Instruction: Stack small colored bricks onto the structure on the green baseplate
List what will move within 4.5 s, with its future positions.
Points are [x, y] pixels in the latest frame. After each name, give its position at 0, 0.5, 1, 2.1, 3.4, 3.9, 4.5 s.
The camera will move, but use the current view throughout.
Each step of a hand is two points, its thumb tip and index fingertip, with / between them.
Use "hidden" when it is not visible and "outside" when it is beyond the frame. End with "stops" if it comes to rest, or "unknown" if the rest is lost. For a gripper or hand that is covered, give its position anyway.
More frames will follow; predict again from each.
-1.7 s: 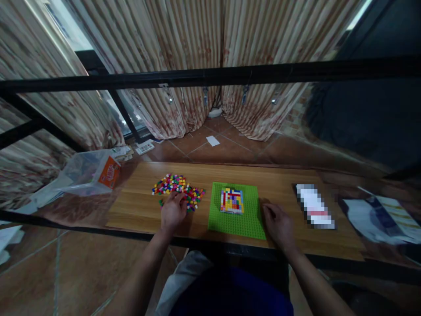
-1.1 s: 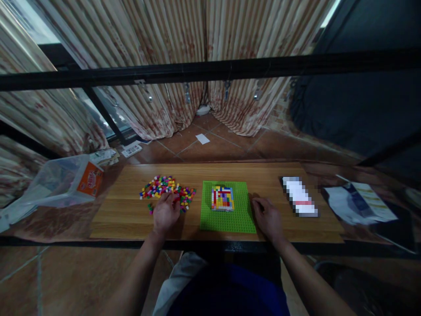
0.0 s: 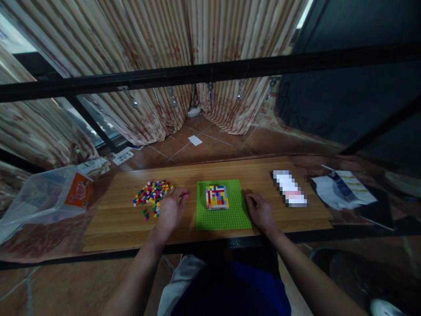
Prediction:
small red brick: [187, 194] [218, 186] stops
left hand: [185, 196]/[187, 195] [216, 188]/[219, 188] [216, 187]/[219, 189] [185, 197]/[190, 190] [172, 202]/[178, 195] [178, 199]/[178, 201] [175, 199]/[173, 199]

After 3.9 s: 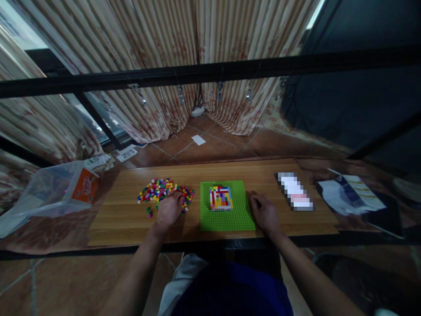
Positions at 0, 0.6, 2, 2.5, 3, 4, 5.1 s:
left hand: [182, 198]/[182, 199] [179, 197]/[177, 197] [178, 196]/[178, 195] [171, 203]/[174, 198] [178, 205]/[180, 204] [187, 196]/[189, 197] [226, 188]/[225, 190]

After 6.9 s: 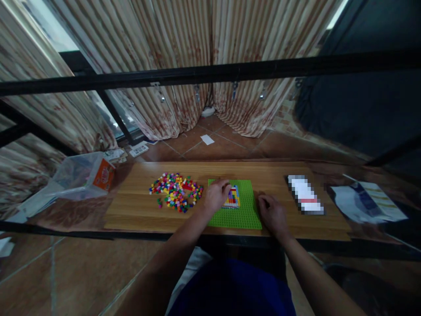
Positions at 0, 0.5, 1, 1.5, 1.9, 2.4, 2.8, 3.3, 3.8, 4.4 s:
small green brick: hidden hidden [159, 202] hidden hidden hidden [209, 188] [235, 183] stops
left hand: [229, 187]/[231, 183] [179, 195]/[182, 191] [157, 209]/[157, 203] [164, 207]/[166, 198] [167, 205]/[170, 200] [171, 201]/[173, 199] [207, 190]/[210, 189] [234, 185]/[236, 185] stops

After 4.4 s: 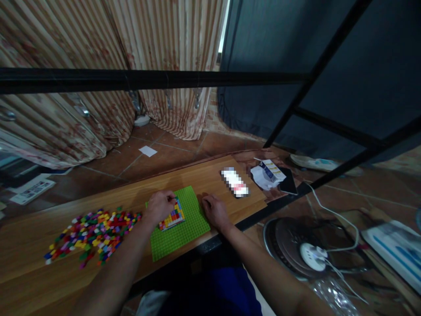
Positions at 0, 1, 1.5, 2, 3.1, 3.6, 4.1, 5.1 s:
long red brick: hidden hidden hidden hidden [118, 225] [119, 226] [176, 225] [209, 209]
left hand: [174, 200]/[177, 202] [176, 196]/[178, 198] [176, 196]/[177, 198] [160, 225]/[154, 214] [69, 280]/[75, 264] [74, 273]/[77, 263] [76, 271]/[81, 264] [76, 272]/[81, 265]
right hand: [204, 201]/[202, 204] [203, 201]/[201, 205] [203, 200]/[201, 204] [205, 201]/[202, 205] [122, 229]/[120, 231] [123, 229]/[121, 228] [179, 228]/[177, 225] [211, 212]/[210, 209]

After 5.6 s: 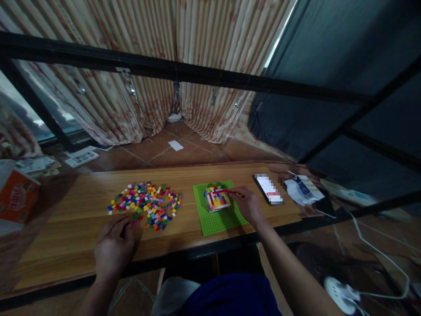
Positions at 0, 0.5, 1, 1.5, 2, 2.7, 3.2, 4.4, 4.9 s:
long red brick: [230, 191] [218, 189] stops
right hand: [231, 193]/[228, 192] [222, 190]/[220, 190] [225, 187]/[224, 184] [217, 185]/[216, 186] [216, 186]/[217, 189] [217, 185]/[217, 188] [222, 183]/[217, 187] [155, 220]/[154, 224] [197, 209]/[194, 208]

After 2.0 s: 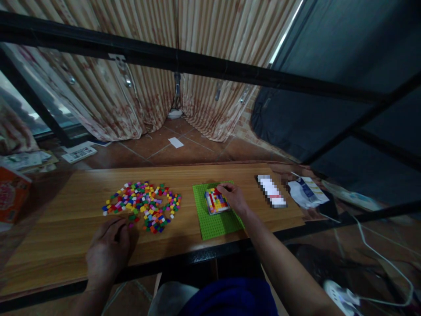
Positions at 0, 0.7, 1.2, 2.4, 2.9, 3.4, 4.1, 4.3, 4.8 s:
small pink brick: hidden hidden hidden hidden [197, 211] [228, 192] [218, 194] stops
right hand: [217, 187]/[218, 190] [218, 186]/[218, 189] [223, 184]/[218, 187] [152, 221]/[151, 225] [197, 212]/[193, 211] [229, 194]/[227, 192] [219, 194]/[216, 196] stops

